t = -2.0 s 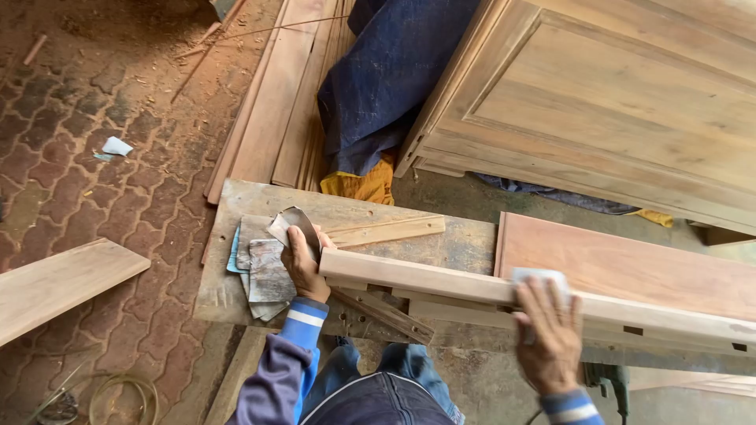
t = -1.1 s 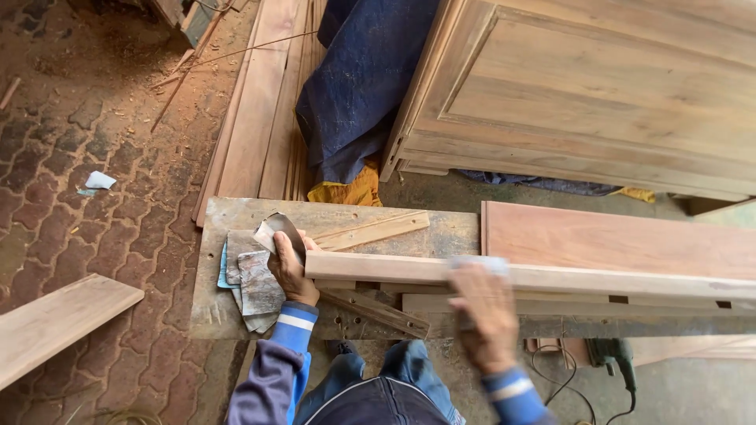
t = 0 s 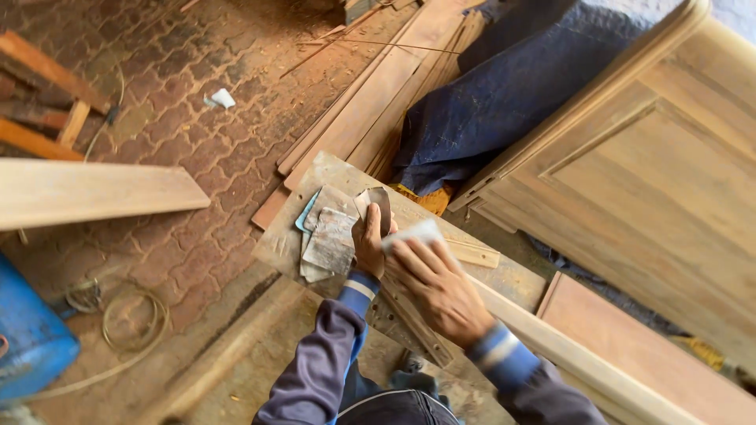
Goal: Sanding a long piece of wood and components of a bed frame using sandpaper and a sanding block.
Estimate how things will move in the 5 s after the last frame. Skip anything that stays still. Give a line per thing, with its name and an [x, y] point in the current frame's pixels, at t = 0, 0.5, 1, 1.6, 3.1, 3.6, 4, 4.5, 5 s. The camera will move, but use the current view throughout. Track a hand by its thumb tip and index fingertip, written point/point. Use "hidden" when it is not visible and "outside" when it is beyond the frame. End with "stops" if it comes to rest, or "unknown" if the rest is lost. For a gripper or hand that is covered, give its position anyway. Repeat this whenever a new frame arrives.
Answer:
gray-blue sandpaper sheet: [416, 238] [437, 251] [443, 256] [410, 237] [532, 310] [501, 291] [402, 230] [410, 238] [515, 302]
right hand: [404, 292]/[394, 254] [441, 301]/[414, 284] [437, 319]/[412, 294] [412, 290]/[381, 264] [525, 359]/[494, 341] [490, 336]/[472, 308] [391, 278]/[370, 258] [408, 294]/[388, 262] [497, 348]/[482, 324]

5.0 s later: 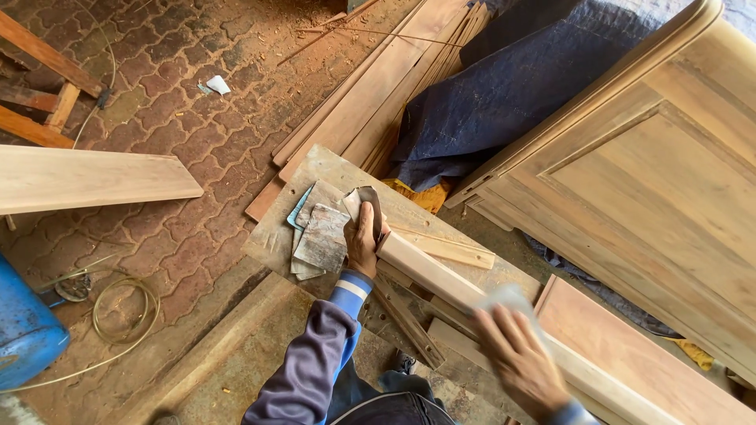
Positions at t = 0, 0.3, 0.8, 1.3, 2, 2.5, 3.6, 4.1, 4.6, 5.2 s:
gray-blue sandpaper sheet: [506, 305] [410, 248] [403, 243] [485, 294] [425, 249] [439, 261] [600, 383] [555, 347] [435, 268] [404, 242]
left hand: [368, 205]/[384, 227] [360, 206]/[379, 226] [362, 207]/[381, 225] [365, 207]/[383, 226] [364, 210]/[382, 228] [377, 224]/[372, 203] [381, 227]/[372, 203] [367, 210]/[381, 227] [362, 213]/[374, 225] [372, 217]/[377, 217]
right hand: [486, 351]/[471, 326] [406, 300]/[384, 271] [390, 300]/[375, 264] [461, 337]/[450, 310] [400, 273]/[403, 238] [406, 296]/[406, 256] [561, 370]/[571, 355] [538, 352]/[554, 331] [422, 296]/[431, 262] [387, 281]/[388, 243]

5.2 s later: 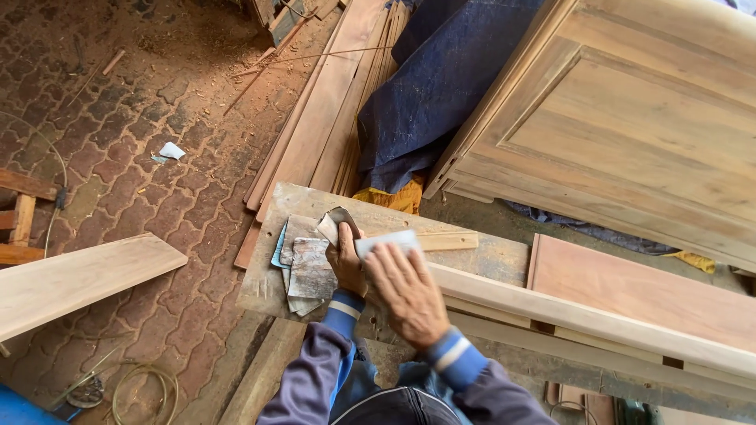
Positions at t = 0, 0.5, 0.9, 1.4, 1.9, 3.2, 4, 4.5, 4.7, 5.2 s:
gray-blue sandpaper sheet: [387, 246] [441, 258] [500, 288] [475, 273] [574, 302] [639, 322] outside [734, 349] outside [750, 363]
worn white and brown sandpaper: [338, 223] [340, 219] [331, 221] [331, 217] [437, 273] [503, 297] [658, 349] [551, 311] [554, 312] [437, 284]
left hand: [354, 231]/[358, 229] [349, 224]/[362, 228] [335, 222]/[357, 230] [340, 223]/[353, 229] [434, 294]/[440, 256] [495, 313]/[517, 271] [641, 331]/[670, 318] [528, 320]/[571, 291] [530, 321]/[574, 293] [421, 295]/[453, 263]
right hand: [384, 287]/[372, 252] [451, 305]/[423, 284] [506, 333]/[475, 313] [484, 324]/[461, 304] [545, 328]/[562, 296] [611, 341]/[627, 320] [747, 369]/outside [709, 361]/[717, 345] [744, 373]/[729, 363] [704, 365]/[699, 354]

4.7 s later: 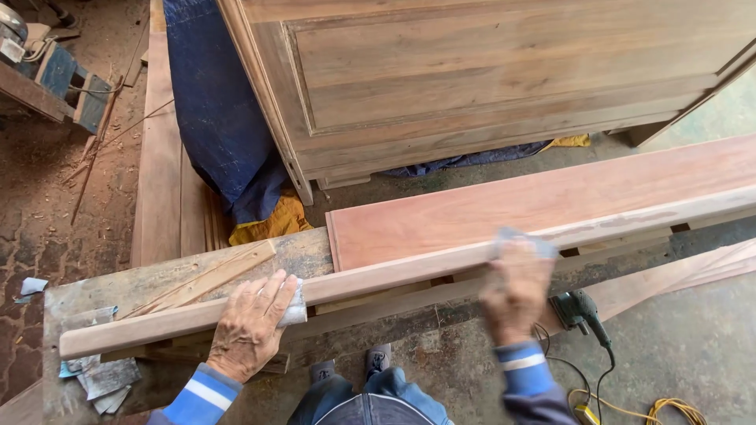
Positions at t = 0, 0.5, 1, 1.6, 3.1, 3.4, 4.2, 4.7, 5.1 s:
gray-blue sandpaper sheet: [523, 247] [480, 261] [396, 270] [331, 283] [570, 226] [685, 203] [582, 229] [538, 237] [644, 224]
worn white and brown sandpaper: [292, 303] [163, 337] [160, 335] [161, 333] [467, 270] [470, 270] [474, 269] stops
left hand: [281, 321]/[293, 280] [161, 353]/[161, 312] [162, 351]/[154, 311] [159, 351]/[149, 310] [459, 286]/[465, 237] [468, 287]/[467, 242] [466, 285]/[472, 244] [469, 287]/[478, 240] [471, 280]/[478, 235]
right hand: [501, 265]/[491, 262] [452, 281]/[446, 272] [374, 296]/[371, 272] [319, 310]/[309, 286] [568, 248]/[566, 227] [660, 212]/[652, 216] [568, 250]/[574, 225] [523, 270]/[527, 242] [615, 247]/[635, 223]

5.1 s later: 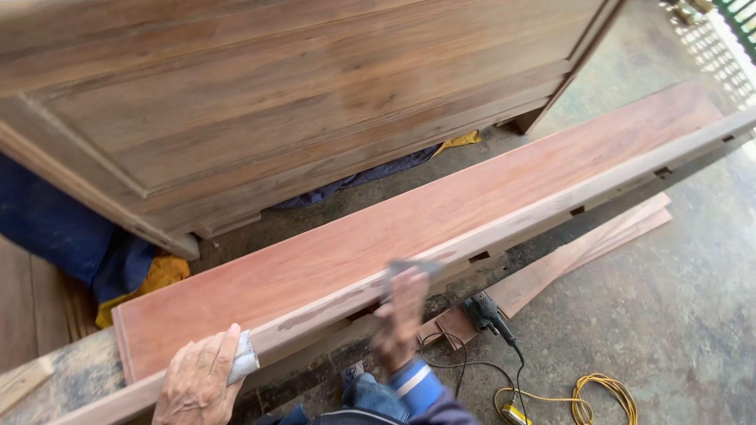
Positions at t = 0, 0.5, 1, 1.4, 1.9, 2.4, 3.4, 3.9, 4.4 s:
gray-blue sandpaper sheet: [411, 272] [506, 243] [482, 230] [504, 233] [479, 253] [409, 281] [392, 281] [393, 278] [442, 251]
worn white and brown sandpaper: [242, 357] [264, 337] [270, 336] [284, 336] [163, 397] [152, 402] [278, 359] [289, 352] [343, 326]
left hand: [245, 370]/[234, 320] [260, 338]/[257, 310] [263, 331]/[261, 309] [283, 354]/[275, 302] [178, 414]/[155, 371] [166, 420]/[138, 376] [264, 351]/[281, 328] [282, 343]/[295, 318] [332, 322]/[345, 295]
right hand: [389, 301]/[398, 274] [490, 250]/[512, 235] [458, 237]/[472, 213] [478, 253]/[482, 235] [459, 273]/[459, 255] [387, 301]/[381, 289] [377, 298]/[381, 278] [386, 297]/[384, 277] [437, 262]/[435, 248]

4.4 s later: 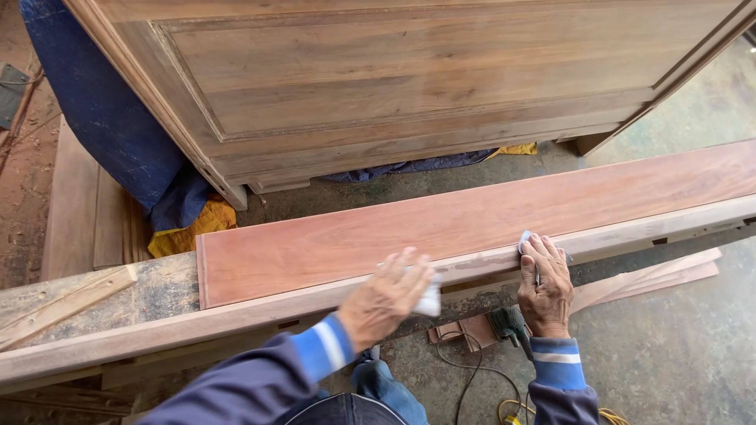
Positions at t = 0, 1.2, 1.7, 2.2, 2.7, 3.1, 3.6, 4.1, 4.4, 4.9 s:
gray-blue sandpaper sheet: [532, 246] [531, 244] [533, 243] [343, 293] [305, 298] [244, 313] [224, 322] [283, 312] [520, 257] [281, 293]
worn white and brown sandpaper: [425, 294] [288, 326] [382, 299] [156, 336] [161, 331] [158, 332] [167, 329] [161, 329] [154, 332] outside
left hand: [414, 288]/[432, 265] [272, 322]/[302, 298] [367, 296]/[381, 280] [150, 345]/[149, 310] [157, 346]/[150, 307] [153, 347]/[146, 309] [163, 345]/[155, 307] [158, 339]/[153, 303] [149, 343]/[146, 306] outside
right hand: [525, 255]/[523, 241] [525, 255]/[524, 243] [530, 251]/[528, 245] [324, 311]/[323, 290] [287, 316]/[283, 300] [231, 334]/[231, 312] [213, 344]/[212, 325] [252, 339]/[259, 316] [515, 263]/[510, 255] [257, 316]/[252, 310]

